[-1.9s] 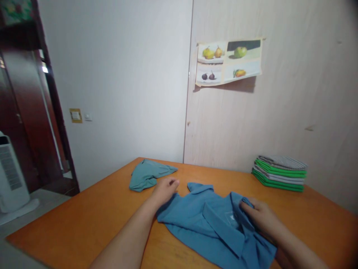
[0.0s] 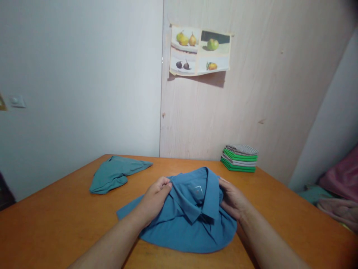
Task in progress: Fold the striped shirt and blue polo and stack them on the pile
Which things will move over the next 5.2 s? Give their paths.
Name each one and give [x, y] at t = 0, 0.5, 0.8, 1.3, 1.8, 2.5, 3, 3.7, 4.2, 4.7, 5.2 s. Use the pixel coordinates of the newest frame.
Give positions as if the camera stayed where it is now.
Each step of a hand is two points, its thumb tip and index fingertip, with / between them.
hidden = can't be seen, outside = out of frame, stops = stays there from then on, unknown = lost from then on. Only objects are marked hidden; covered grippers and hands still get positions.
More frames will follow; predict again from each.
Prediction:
left hand: [173, 184]/[172, 190] [168, 178]/[169, 184] [168, 179]/[169, 184] [167, 181]/[167, 185] [197, 220]/[196, 201] [186, 195]/[184, 201] [189, 199]/[186, 201] [183, 194]/[182, 198] [185, 199]/[184, 203] [183, 204]/[184, 205] [184, 202]/[184, 205]
right hand: [212, 180]/[210, 179] [215, 180]/[212, 180] [216, 180]/[215, 182] [213, 181]/[212, 183] [211, 180]/[211, 179] [190, 202]/[190, 208] [187, 197]/[190, 201] [186, 206]/[186, 208] [186, 200]/[190, 203] [188, 198]/[190, 203] [187, 202]/[192, 206]

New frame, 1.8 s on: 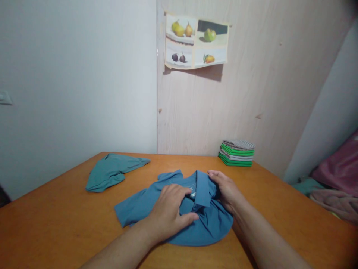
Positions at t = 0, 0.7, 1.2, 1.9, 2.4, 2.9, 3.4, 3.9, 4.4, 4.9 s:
left hand: [195, 214]/[193, 196] [184, 191]/[182, 197] [186, 195]/[184, 196] [181, 190]/[179, 194] [182, 194]/[182, 198] [181, 199]/[182, 201] [182, 197]/[181, 201] [184, 197]/[183, 203] [184, 194]/[183, 200] [181, 204]/[184, 193]
right hand: [209, 175]/[208, 174] [188, 198]/[187, 203] [184, 192]/[188, 197] [184, 201]/[184, 204] [183, 196]/[188, 198] [185, 194]/[188, 198] [184, 197]/[190, 201] [185, 198]/[185, 199] [185, 198]/[187, 201] [193, 186]/[192, 184]

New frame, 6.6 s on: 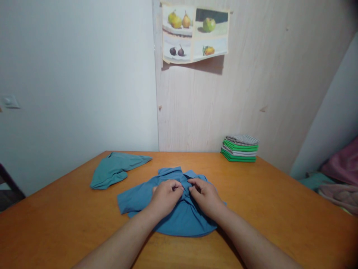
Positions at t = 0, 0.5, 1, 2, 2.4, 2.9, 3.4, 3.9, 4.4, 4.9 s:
blue polo shirt: [180, 205] [181, 206] [181, 206] [181, 212] [181, 212] [181, 213] [183, 212] [188, 216] [187, 218] [186, 219]
left hand: [181, 190]/[182, 193] [183, 188]/[183, 192] [184, 193]/[186, 194] [187, 190]/[181, 194] [187, 191]/[181, 195] [187, 190]/[182, 196] [181, 187]/[187, 183] [178, 182]/[179, 176] [186, 188]/[184, 198] [186, 188]/[181, 194]
right hand: [192, 189]/[187, 184] [193, 187]/[192, 187] [192, 187]/[194, 191] [189, 189]/[191, 193] [189, 190]/[192, 193] [190, 191]/[191, 195] [195, 181]/[197, 187] [206, 172]/[205, 178] [196, 178]/[193, 178] [190, 191]/[192, 194]

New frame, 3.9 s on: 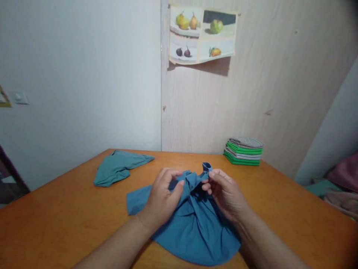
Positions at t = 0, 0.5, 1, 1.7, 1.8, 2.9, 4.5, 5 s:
blue polo shirt: [191, 217] [190, 219] [188, 220] [188, 220] [188, 220] [197, 215] [207, 204] [190, 222]
left hand: [181, 182]/[183, 176] [189, 189]/[187, 198] [189, 189]/[184, 194] [189, 191]/[184, 197] [189, 192]/[185, 197] [175, 190]/[170, 187] [173, 183]/[178, 183] [164, 169]/[162, 172]
right hand: [210, 173]/[209, 179] [200, 179]/[197, 179] [193, 191]/[194, 195] [194, 192]/[197, 197] [194, 192]/[197, 197] [216, 178]/[217, 178] [240, 166]/[237, 166] [227, 170]/[225, 173]

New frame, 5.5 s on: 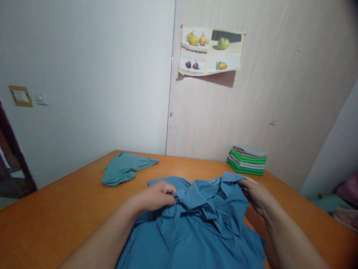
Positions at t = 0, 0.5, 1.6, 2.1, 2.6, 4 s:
blue polo shirt: [195, 226] [191, 218] [191, 217] [189, 216] [189, 214] [192, 209]
left hand: [175, 203]/[173, 206] [160, 163]/[161, 160] [171, 217]/[171, 189] [166, 208]/[166, 187] [160, 194]/[156, 181] [155, 175]/[153, 179]
right hand: [236, 181]/[235, 181] [233, 177]/[233, 170] [237, 178]/[239, 170] [220, 190]/[221, 184] [225, 186]/[227, 188] [209, 193]/[213, 201]

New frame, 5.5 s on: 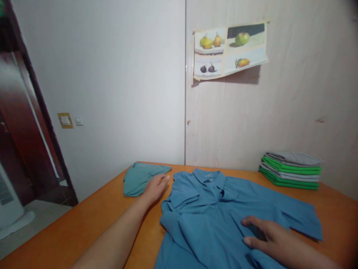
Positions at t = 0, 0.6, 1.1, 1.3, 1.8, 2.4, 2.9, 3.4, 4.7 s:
blue polo shirt: [223, 224] [217, 234] [222, 243] [222, 243] [222, 246] [218, 243] [213, 243] [216, 244] [240, 264]
left hand: [169, 180]/[167, 178] [160, 186]/[159, 184] [207, 215]/[202, 202] [206, 230]/[199, 207] [208, 230]/[199, 206] [202, 210]/[197, 198] [196, 201]/[193, 196] [196, 207]/[192, 201] outside
right hand: [247, 239]/[241, 226] outside/[235, 265] [289, 200]/[295, 199] [289, 218]/[298, 214] [295, 200]/[297, 200] [251, 217]/[250, 205] [259, 201]/[257, 200] [258, 242]/[259, 241] outside/[354, 266]

